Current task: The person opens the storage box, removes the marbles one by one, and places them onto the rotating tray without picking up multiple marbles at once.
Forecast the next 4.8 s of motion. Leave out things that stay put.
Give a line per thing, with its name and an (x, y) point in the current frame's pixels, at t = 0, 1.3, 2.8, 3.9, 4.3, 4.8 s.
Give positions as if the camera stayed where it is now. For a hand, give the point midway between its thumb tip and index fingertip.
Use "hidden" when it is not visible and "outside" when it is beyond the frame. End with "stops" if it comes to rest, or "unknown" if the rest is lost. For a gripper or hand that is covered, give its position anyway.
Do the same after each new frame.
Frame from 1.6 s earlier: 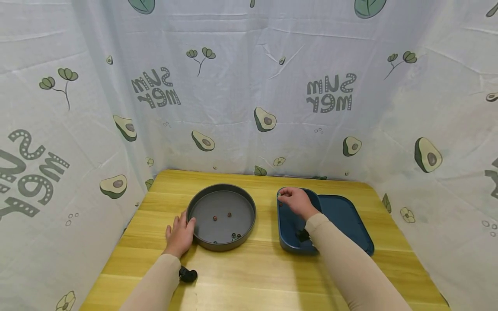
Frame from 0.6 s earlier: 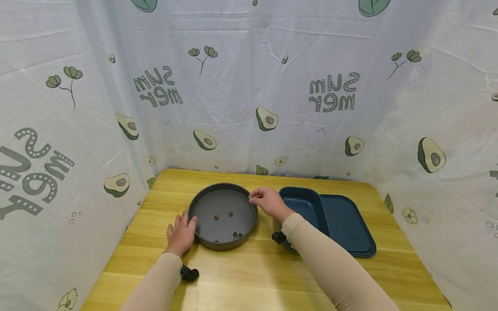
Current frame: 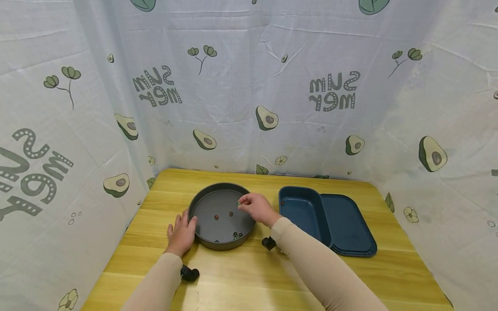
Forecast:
clear greenish glass marble: (239, 204) (237, 212) (238, 213) (240, 214) (239, 215) (219, 224)

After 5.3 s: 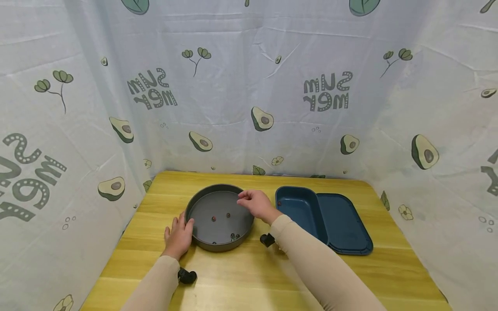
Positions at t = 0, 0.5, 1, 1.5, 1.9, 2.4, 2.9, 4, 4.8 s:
right hand: (247, 200) (284, 178) (291, 195) (289, 205) (288, 208) stops

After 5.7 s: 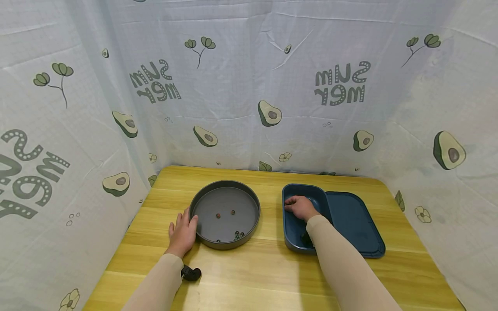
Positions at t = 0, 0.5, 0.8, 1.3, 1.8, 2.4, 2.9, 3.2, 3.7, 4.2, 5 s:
dark reddish glass marble: (286, 205) (285, 205) (286, 204) (287, 202) (289, 193) (261, 192) (243, 201) (240, 203) stops
right hand: (294, 208) (294, 208) (294, 208) (296, 206) (298, 195) (269, 196) (252, 204) (250, 206) stops

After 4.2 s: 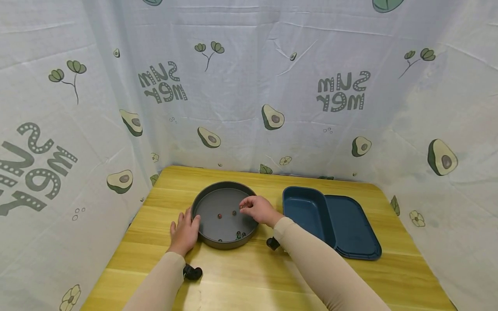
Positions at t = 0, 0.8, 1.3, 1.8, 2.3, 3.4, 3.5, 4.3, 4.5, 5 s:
dark reddish glass marble: (240, 207) (241, 207) (240, 208) (240, 207) (240, 207) (240, 208) (239, 209) (226, 237) stops

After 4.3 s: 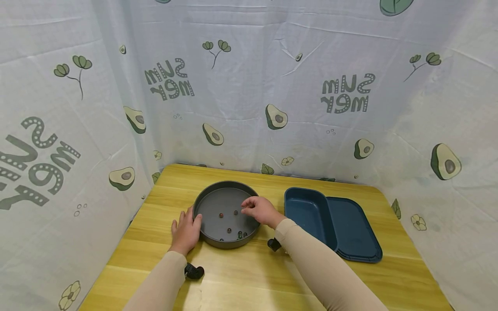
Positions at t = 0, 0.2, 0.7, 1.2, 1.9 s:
right hand: (251, 211) (251, 210) (256, 204) (273, 192) (299, 193)

